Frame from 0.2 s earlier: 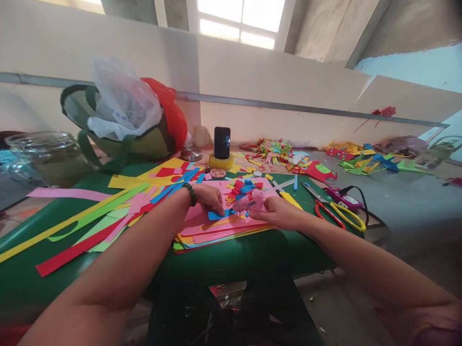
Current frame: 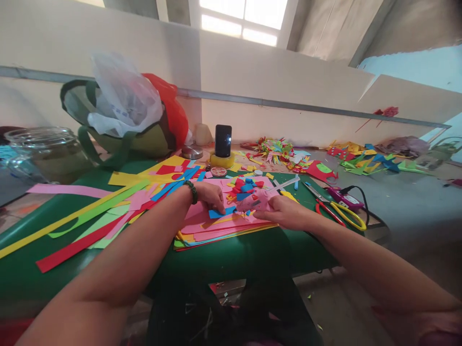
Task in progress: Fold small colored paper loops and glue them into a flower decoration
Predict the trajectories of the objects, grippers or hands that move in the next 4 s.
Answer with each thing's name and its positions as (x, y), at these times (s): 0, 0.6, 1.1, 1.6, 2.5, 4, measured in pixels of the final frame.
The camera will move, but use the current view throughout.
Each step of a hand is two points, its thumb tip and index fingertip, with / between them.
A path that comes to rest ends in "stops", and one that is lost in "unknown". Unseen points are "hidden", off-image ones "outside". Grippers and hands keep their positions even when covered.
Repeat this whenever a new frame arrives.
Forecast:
pink hot glue gun: (253, 201) (253, 202) (257, 198) (251, 200) (288, 173) (294, 171)
short blue paper strip: (222, 211) (222, 212) (222, 212) (218, 213) (222, 162) (243, 167)
left hand: (226, 218)/(219, 211) (225, 217)/(219, 211) (226, 219)/(217, 211) (224, 217)/(218, 211) (223, 166)/(217, 166) (242, 172)/(236, 173)
right hand: (250, 212)/(272, 217) (249, 212)/(272, 216) (254, 209)/(274, 213) (244, 211)/(268, 213) (278, 173)/(285, 183) (239, 168)/(244, 174)

